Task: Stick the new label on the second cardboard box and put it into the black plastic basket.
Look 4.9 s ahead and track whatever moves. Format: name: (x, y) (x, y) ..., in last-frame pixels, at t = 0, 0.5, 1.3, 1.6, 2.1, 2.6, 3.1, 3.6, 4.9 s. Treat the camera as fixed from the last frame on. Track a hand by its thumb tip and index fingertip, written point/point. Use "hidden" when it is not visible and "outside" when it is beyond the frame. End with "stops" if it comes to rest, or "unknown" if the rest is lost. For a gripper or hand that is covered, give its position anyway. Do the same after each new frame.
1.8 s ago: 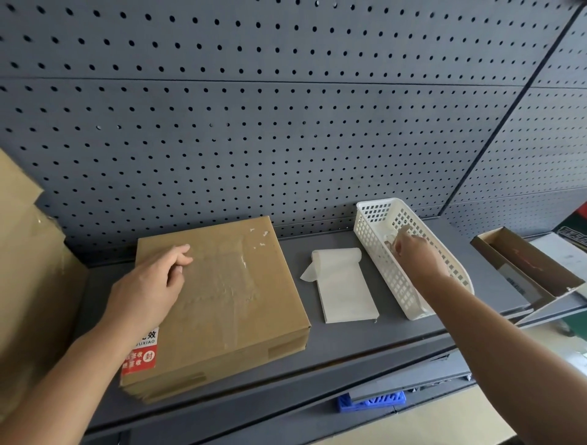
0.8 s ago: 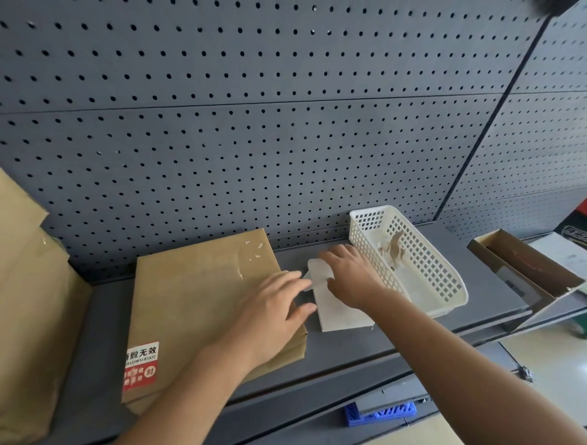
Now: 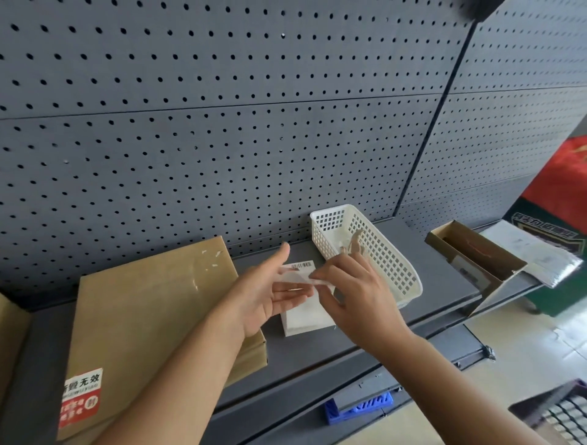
new white shipping label: (303, 280) (303, 302) (314, 318) (327, 321) (334, 328) (332, 325) (334, 297) (324, 273) (315, 239)
translucent label backing paper strip: (301, 280) (304, 306) (321, 320) (331, 328) (343, 347) (336, 344) (338, 343) (339, 350) (308, 372)
left hand: (291, 246)/(304, 277) (296, 273)/(297, 274) (308, 293)/(309, 289) (317, 307)/(314, 302) (331, 352)/(329, 346) (311, 299)/(316, 308) (319, 314)/(320, 324) (336, 346)/(327, 331) (309, 308)/(298, 324)
right hand: (320, 282)/(314, 278) (330, 278)/(324, 272) (314, 290)/(313, 282) (329, 276)/(326, 277) (328, 272)/(326, 276) (328, 281)/(321, 284) (351, 274)/(354, 280) (346, 246)/(348, 247) (350, 219)/(350, 218)

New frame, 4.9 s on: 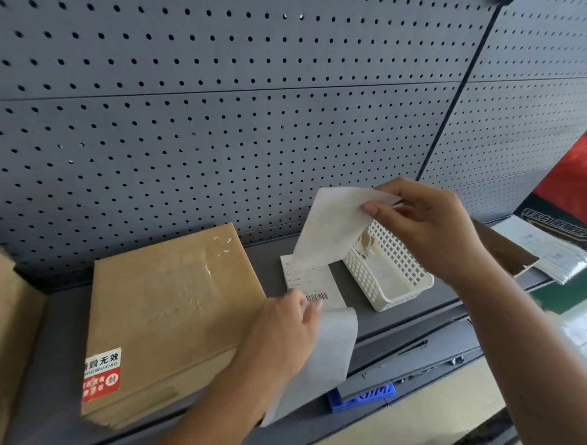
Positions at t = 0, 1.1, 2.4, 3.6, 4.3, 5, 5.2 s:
new white shipping label: (334, 225) (192, 273) (178, 291) (174, 297) (171, 296) (168, 297) (161, 290)
translucent label backing paper strip: (321, 358) (327, 336) stops
left hand: (323, 295)/(311, 311) (158, 262)/(176, 269) (155, 282)/(139, 275) (171, 280)/(163, 250) (162, 286)/(153, 254) (146, 301)/(131, 267) (160, 322)/(158, 281)
right hand: (369, 206)/(368, 205) (242, 251)/(229, 259) (204, 271)/(215, 279) (178, 281)/(174, 261) (179, 284)/(178, 256) (181, 298)/(196, 261) (173, 327)/(170, 287)

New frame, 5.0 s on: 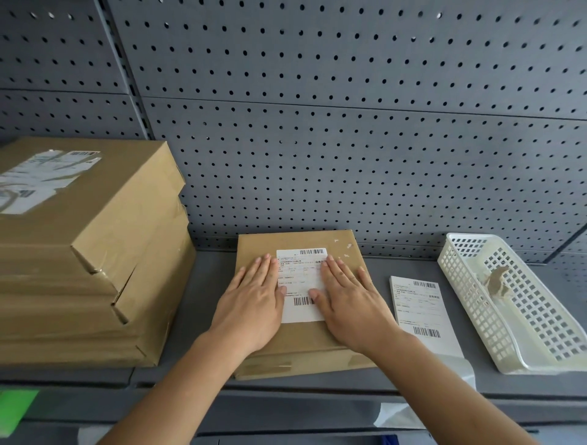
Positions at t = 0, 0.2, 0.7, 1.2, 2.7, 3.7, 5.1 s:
cardboard box with red sticker: (303, 299) (303, 299) (303, 299) (305, 298) outside outside outside
new white shipping label: (302, 284) (305, 277) (309, 285) (309, 286) outside outside outside
left hand: (283, 282)/(274, 249) (300, 305)/(298, 268) (284, 323)/(277, 277) (264, 304)/(254, 292) outside outside outside
right hand: (313, 289)/(323, 259) (307, 313)/(305, 276) (338, 327)/(346, 286) (348, 298)/(372, 280) outside outside outside

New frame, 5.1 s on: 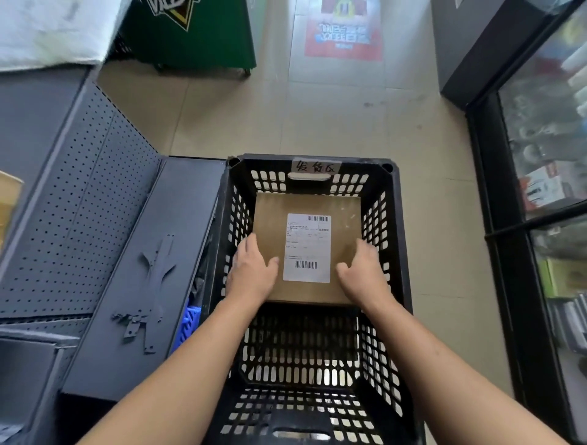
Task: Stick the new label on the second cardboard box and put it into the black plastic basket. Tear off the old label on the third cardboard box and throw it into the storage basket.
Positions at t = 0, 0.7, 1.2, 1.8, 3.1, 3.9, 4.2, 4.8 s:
cardboard box with red sticker: (306, 248) (258, 417) hidden hidden hidden hidden hidden hidden
new white shipping label: (307, 248) (261, 399) hidden hidden hidden hidden hidden hidden
right hand: (342, 264)/(355, 242) outside unknown

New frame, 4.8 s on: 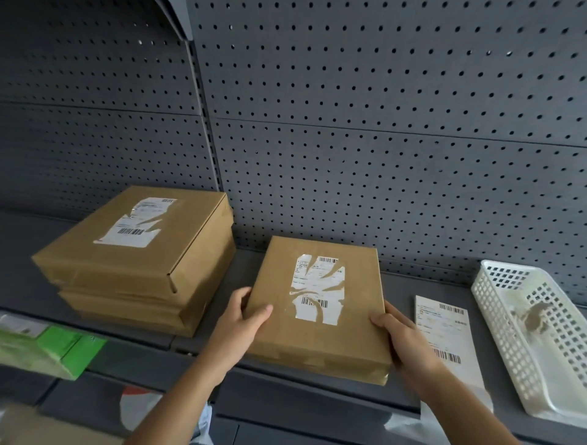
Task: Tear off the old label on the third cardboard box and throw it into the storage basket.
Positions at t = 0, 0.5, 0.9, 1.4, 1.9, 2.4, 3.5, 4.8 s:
left hand: (270, 303)/(258, 289) (271, 299)/(260, 269) (294, 263)/(300, 247) (292, 257)/(301, 250) (289, 257)/(298, 251) (290, 258)/(296, 254) stops
right hand: (374, 316)/(363, 299) (373, 318)/(364, 300) (378, 299)/(386, 274) (348, 269)/(341, 258) (311, 252)/(303, 252) (310, 255)/(304, 256) (303, 251)/(303, 249) (305, 259)/(303, 260)

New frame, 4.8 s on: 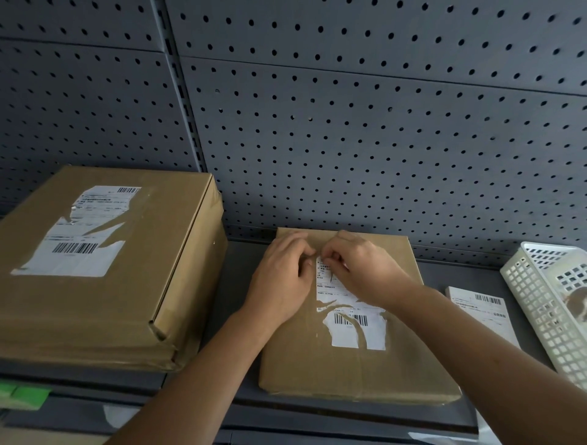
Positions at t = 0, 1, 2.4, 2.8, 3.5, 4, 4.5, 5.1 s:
right hand: (328, 258)/(324, 260) (339, 247)/(325, 250) (348, 247)/(340, 247) (341, 250)/(328, 253) (341, 249)/(329, 256) (339, 251)/(325, 254) (332, 253)/(327, 255) (336, 251)/(334, 253)

